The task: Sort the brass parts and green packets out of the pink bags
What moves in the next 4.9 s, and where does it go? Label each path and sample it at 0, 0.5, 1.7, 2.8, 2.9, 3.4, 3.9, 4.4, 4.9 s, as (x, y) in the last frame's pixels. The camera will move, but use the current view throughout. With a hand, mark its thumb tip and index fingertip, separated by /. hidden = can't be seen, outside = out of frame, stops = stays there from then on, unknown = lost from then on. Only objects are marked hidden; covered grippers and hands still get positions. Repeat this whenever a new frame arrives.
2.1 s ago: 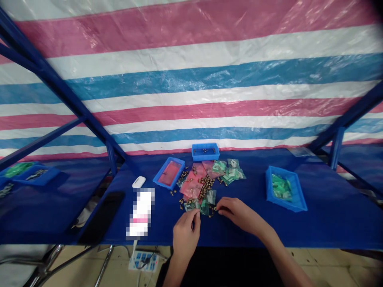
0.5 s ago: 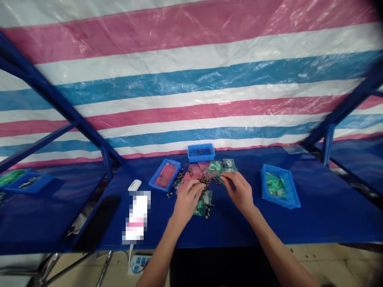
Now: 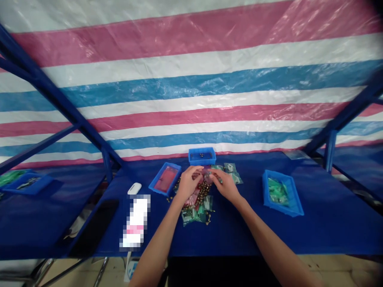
left hand: (201, 176)/(205, 169) (207, 182)/(209, 174) (198, 177)/(200, 180) stops
right hand: (211, 177)/(208, 171) (211, 176)/(210, 177) (214, 177)/(212, 173) (207, 186)/(205, 184) (207, 186)/(206, 185) (215, 172)/(215, 169) (211, 178)/(208, 177) (208, 184)/(206, 186) (214, 163)/(212, 156)

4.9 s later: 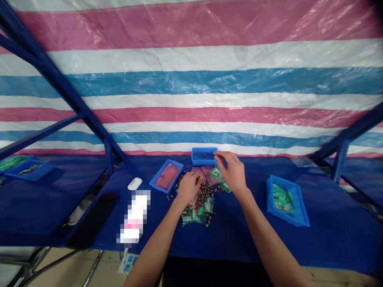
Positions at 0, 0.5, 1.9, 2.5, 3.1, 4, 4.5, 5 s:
green packet in clear wrap: hidden hidden (234, 179) (235, 173) (227, 188) hidden hidden hidden
green packet in clear wrap: (241, 182) (241, 182) (241, 182) hidden hidden (244, 190) (223, 191) (222, 191)
left hand: (201, 178)/(202, 180) (201, 177)/(203, 180) (200, 175)/(203, 172) (203, 175)/(205, 174) (214, 183)/(212, 170) (206, 178)/(208, 172) (221, 191)/(220, 191) (211, 183)/(214, 183)
right hand: (220, 165)/(218, 157) (220, 175)/(221, 178) (253, 184)/(251, 178) (236, 175)/(234, 178) (234, 189)/(234, 186) (244, 193)/(243, 188) (224, 186)/(224, 187) (230, 197)/(229, 201)

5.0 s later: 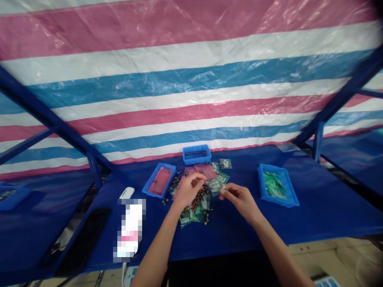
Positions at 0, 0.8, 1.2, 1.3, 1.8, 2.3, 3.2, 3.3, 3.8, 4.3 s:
green packet in clear wrap: (222, 179) (222, 179) (223, 180) (226, 180) (215, 187) (217, 190) hidden hidden hidden hidden
left hand: (204, 180)/(206, 180) (198, 177)/(201, 176) (199, 178)/(202, 176) (200, 178)/(203, 177) (213, 188)/(211, 185) (212, 186)/(210, 184) (200, 178)/(201, 180) (199, 178)/(201, 180) (197, 177)/(199, 179) (194, 176)/(196, 180)
right hand: (223, 191)/(223, 195) (256, 183)/(253, 177) (226, 184)/(226, 183) (230, 182)/(230, 186) (220, 185)/(218, 186) (223, 190)/(223, 188) (237, 181)/(232, 173) (226, 179)/(222, 176) (210, 154)/(208, 146) (216, 187)/(217, 186)

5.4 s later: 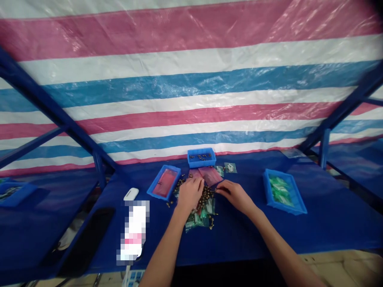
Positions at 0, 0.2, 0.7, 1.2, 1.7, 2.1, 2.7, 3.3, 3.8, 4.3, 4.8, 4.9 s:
right hand: (219, 190)/(217, 190) (214, 165)/(213, 161) (215, 191)/(213, 189) (209, 167)/(208, 159) (209, 190)/(207, 187) (212, 188)/(210, 187) (216, 182)/(216, 183) (216, 173)/(213, 168) (213, 189)/(212, 188) (211, 167)/(209, 162) (215, 192)/(213, 193) (216, 196)/(212, 195)

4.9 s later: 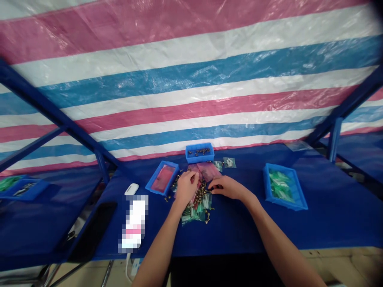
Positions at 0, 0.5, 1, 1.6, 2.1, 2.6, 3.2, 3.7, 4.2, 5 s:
right hand: (212, 191)/(209, 190) (209, 170)/(206, 167) (205, 185)/(202, 185) (209, 172)/(208, 172) (208, 169)/(207, 168) (207, 187)/(205, 185) (207, 157)/(205, 153) (203, 182)/(203, 182) (202, 183)/(204, 183) (200, 170)/(200, 170)

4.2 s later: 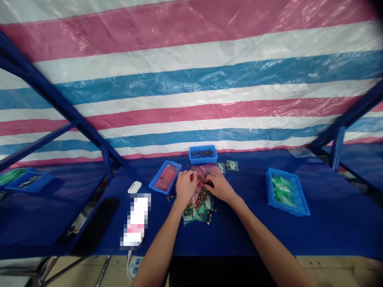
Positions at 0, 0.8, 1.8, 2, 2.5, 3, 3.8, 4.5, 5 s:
left hand: (195, 173)/(196, 176) (194, 173)/(196, 178) (196, 174)/(197, 177) (195, 174)/(196, 177) (195, 173)/(196, 178) (195, 173)/(197, 177) (195, 174)/(197, 177) (195, 173)/(197, 176) (201, 179)/(203, 175)
right hand: (205, 184)/(206, 185) (203, 171)/(204, 171) (204, 185)/(202, 187) (207, 172)/(204, 169) (209, 177)/(207, 178) (213, 163)/(216, 165) (213, 156)/(212, 153) (228, 167)/(225, 164) (229, 164)/(227, 165)

